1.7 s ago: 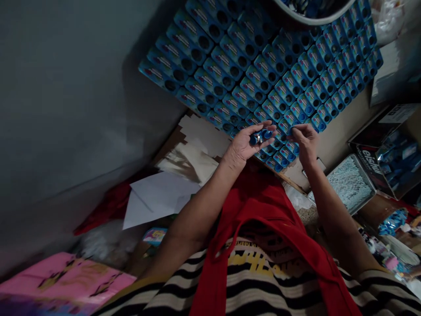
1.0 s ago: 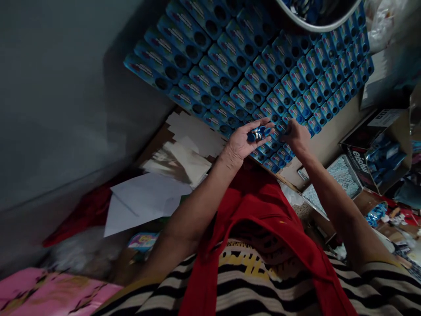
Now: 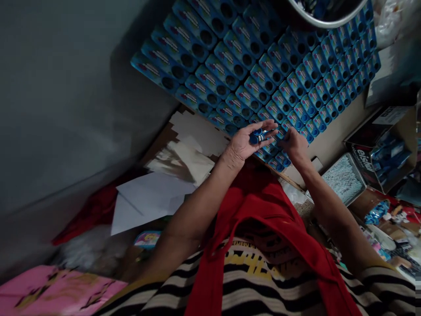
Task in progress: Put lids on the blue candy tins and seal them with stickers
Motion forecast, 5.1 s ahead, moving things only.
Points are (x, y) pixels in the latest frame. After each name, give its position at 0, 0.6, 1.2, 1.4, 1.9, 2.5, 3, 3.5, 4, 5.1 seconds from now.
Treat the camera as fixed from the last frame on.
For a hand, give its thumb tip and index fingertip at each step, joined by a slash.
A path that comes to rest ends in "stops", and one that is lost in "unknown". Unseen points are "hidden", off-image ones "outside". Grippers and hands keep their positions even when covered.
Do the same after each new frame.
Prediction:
handful of blue tin lids: (259, 137) (263, 141) (252, 142) (252, 146) (241, 161) (242, 148) (234, 150) (224, 144) (236, 148) hidden
left hand: (263, 123)/(271, 121) (266, 129)/(273, 125) (256, 136)/(263, 128) (258, 138)/(262, 134) (249, 147)/(254, 146) (232, 132)/(247, 129) (226, 141)/(235, 132) (208, 129)/(227, 124) (224, 136)/(238, 131) (222, 133)/(242, 129)
right hand: (280, 142)/(283, 139) (275, 138)/(273, 137) (273, 147)/(276, 143) (269, 140)/(269, 138) (271, 158)/(269, 157) (255, 152)/(257, 149) (258, 143)/(253, 142) (253, 139)/(255, 133) (237, 152)/(241, 148) (256, 141)/(253, 139)

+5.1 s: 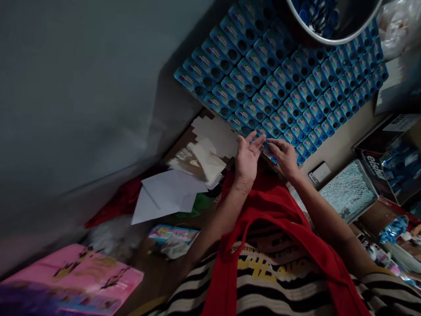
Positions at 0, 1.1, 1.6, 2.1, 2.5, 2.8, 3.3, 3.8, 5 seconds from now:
handful of blue tin lids: hidden hidden hidden outside outside outside (262, 104) (261, 114) (277, 119)
left hand: (239, 133)/(256, 131) (329, 7)/outside unknown
right hand: (268, 142)/(265, 140) (307, 84)/(303, 84) unknown

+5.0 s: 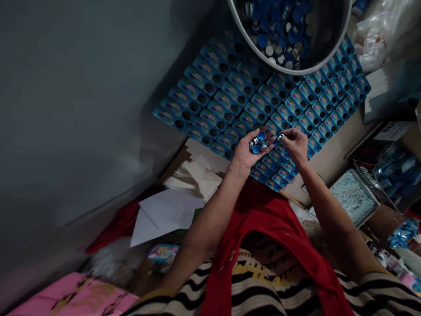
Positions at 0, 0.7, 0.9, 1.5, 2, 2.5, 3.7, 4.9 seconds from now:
handful of blue tin lids: (259, 142) (253, 142) (255, 142) (264, 152) (269, 146) (272, 145) (268, 145) (251, 134)
left hand: (259, 130)/(265, 129) (253, 128)/(260, 126) (254, 128)/(262, 125) (265, 139)/(270, 131) (269, 132)/(273, 129) (273, 133)/(273, 132) (269, 130)/(272, 127) (251, 119)/(254, 118)
right hand: (283, 137)/(282, 135) (285, 133)/(282, 132) (283, 131)/(283, 132) (269, 141)/(271, 143) (289, 124)/(288, 125) (279, 131)/(276, 125) (279, 136)/(270, 135) (263, 126)/(258, 125)

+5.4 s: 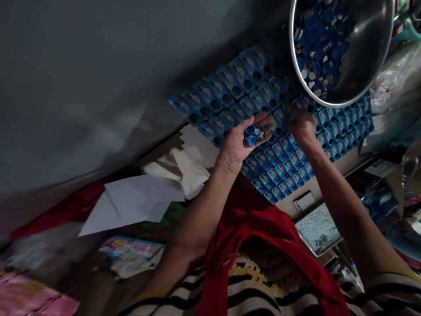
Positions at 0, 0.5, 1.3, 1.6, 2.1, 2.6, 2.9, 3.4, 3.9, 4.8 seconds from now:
handful of blue tin lids: (253, 134) (258, 146) (248, 146) (250, 140) (254, 156) (242, 143) (243, 144) (258, 165) (246, 168) (230, 166)
left hand: (254, 116)/(263, 115) (261, 130)/(267, 124) (249, 129)/(256, 122) (249, 124)/(257, 115) (255, 141)/(261, 132) (239, 125)/(247, 115) (240, 124)/(249, 117) (257, 142)/(268, 146) (240, 144)/(255, 144) (221, 147)/(233, 139)
right hand: (287, 121)/(289, 122) (271, 145)/(265, 139) (283, 131)/(282, 129) (279, 120)/(284, 122) (264, 156)/(265, 148) (275, 133)/(273, 132) (274, 134)/(276, 128) (262, 160)/(256, 159) (268, 141)/(266, 140) (257, 156)/(255, 159)

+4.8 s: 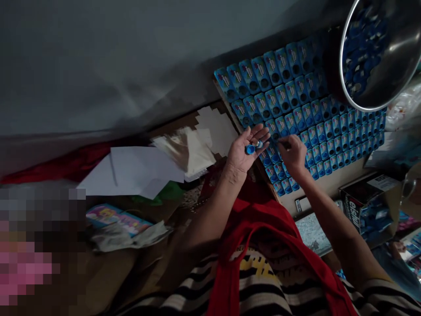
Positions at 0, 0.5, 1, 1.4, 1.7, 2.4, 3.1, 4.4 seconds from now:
handful of blue tin lids: (253, 147) (250, 141) (259, 166) (239, 152) (238, 151) (236, 165) (233, 150) (235, 154)
left hand: (250, 128)/(261, 123) (243, 117)/(259, 114) (261, 147)/(267, 150) (235, 131)/(248, 129) (232, 128)/(246, 124) (237, 147)/(248, 146) (224, 129)/(240, 125) (231, 129)/(246, 124)
right hand: (278, 145)/(276, 147) (278, 132)/(279, 131) (269, 159)/(265, 155) (272, 137)/(269, 137) (269, 137)/(269, 131) (268, 151)/(262, 147) (252, 143)/(250, 139) (232, 151)/(229, 153)

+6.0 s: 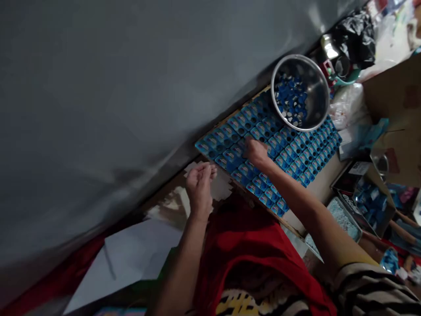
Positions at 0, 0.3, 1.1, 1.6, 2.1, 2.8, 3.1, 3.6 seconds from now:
steel bowl of blue lids: (300, 93) (303, 98) (333, 137) stops
handful of blue tin lids: hidden hidden hidden (321, 130) (320, 126) (318, 119) (235, 131) (230, 152)
left hand: (212, 163)/(211, 162) (282, 110)/(273, 101) (328, 137)/(322, 127) (321, 119)/(322, 120) unknown
right hand: (246, 152)/(246, 148) (248, 161)/(246, 159) (326, 144)/(331, 133) (328, 135)/(324, 129) (337, 141)/(336, 140) (311, 173)/(307, 170) (262, 151)/(259, 150) (251, 147)/(250, 142)

